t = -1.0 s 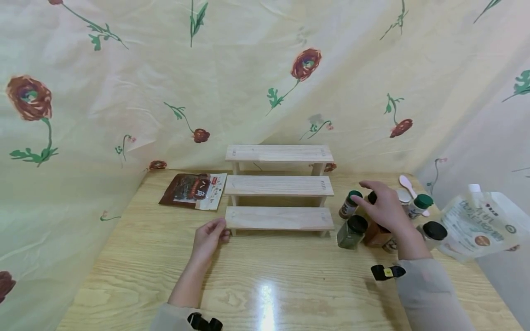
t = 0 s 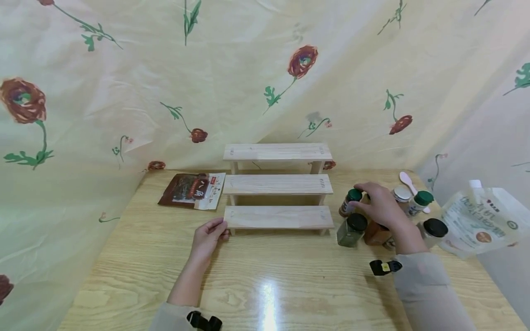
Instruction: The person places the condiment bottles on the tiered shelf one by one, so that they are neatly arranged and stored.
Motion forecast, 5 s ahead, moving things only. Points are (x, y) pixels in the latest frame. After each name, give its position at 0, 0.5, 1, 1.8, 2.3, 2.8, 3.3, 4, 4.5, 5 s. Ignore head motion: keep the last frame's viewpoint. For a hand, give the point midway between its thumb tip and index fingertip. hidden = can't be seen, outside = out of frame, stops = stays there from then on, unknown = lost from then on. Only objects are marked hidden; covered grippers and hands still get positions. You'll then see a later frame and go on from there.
green-capped bottle of reddish spice: (349, 202) (350, 201) (352, 184) (345, 168) (334, 159) (320, 155) (303, 149) (282, 144) (268, 140) (253, 138)
right hand: (360, 195) (362, 191) (364, 175) (358, 155) (348, 146) (333, 141) (315, 136) (292, 131) (276, 125) (260, 124)

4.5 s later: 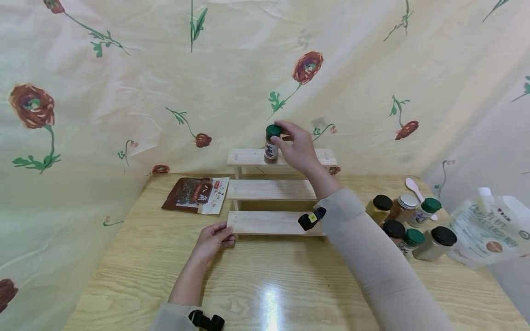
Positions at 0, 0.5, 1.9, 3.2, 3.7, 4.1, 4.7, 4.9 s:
green-capped bottle of reddish spice: (272, 144) (257, 143) (253, 142) stops
right hand: (281, 130) (265, 128) (290, 149) (355, 171) (375, 175) (388, 180) (394, 192) (392, 196)

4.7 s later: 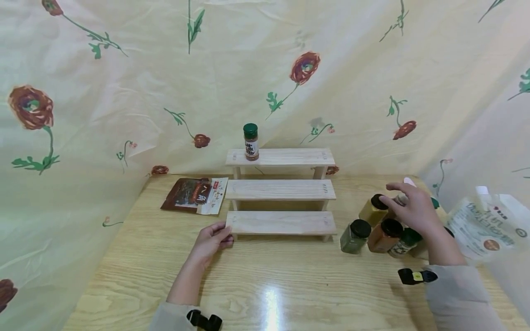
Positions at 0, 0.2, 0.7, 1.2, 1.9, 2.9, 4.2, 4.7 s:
black-lidded jar of yellow powder: (373, 210) (373, 210) (375, 210) (374, 209) (373, 201) (367, 179) (334, 158) (317, 150)
right hand: (392, 192) (390, 196) (388, 200) (386, 203) (386, 194) (381, 169) (345, 145) (327, 138)

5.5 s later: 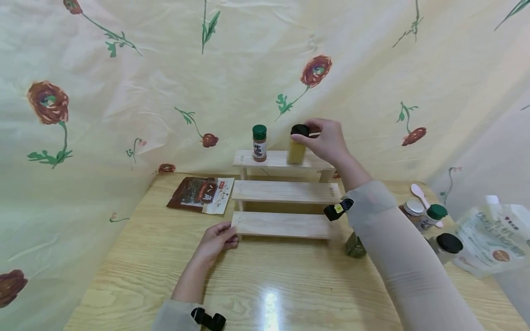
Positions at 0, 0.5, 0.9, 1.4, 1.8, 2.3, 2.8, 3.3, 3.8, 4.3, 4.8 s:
right hand: (304, 133) (299, 130) (303, 137) (319, 152) (332, 160) (348, 168) (356, 185) (375, 190) (396, 192) (415, 197) (422, 202)

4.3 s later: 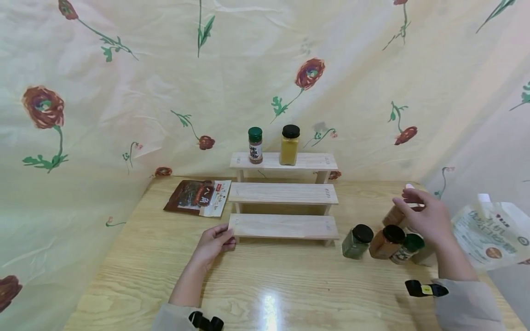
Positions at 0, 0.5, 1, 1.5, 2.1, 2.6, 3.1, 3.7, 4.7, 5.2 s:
silver-lidded jar of brown powder: (396, 215) (396, 215) (399, 214) (398, 215) (402, 202) (400, 191) (393, 182) (378, 168) (346, 150) (329, 146)
right hand: (408, 195) (415, 201) (414, 205) (408, 208) (415, 193) (417, 180) (412, 167) (396, 151) (361, 133) (341, 129)

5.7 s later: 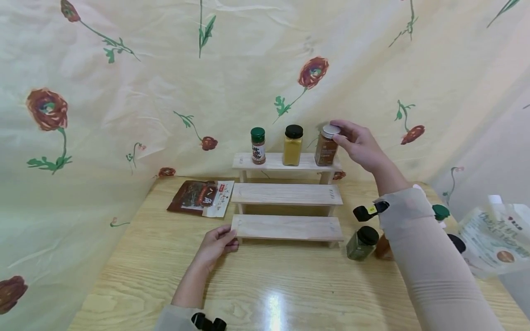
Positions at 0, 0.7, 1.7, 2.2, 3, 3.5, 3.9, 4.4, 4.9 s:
green-capped bottle of white seasoning: (440, 213) (440, 213) (440, 213) (440, 213) (440, 213) (436, 223) (435, 223) (430, 219) (422, 206)
right hand: (341, 129) (355, 137) (390, 173) (410, 183) (439, 201) (448, 208) (446, 211) (439, 206) (427, 189)

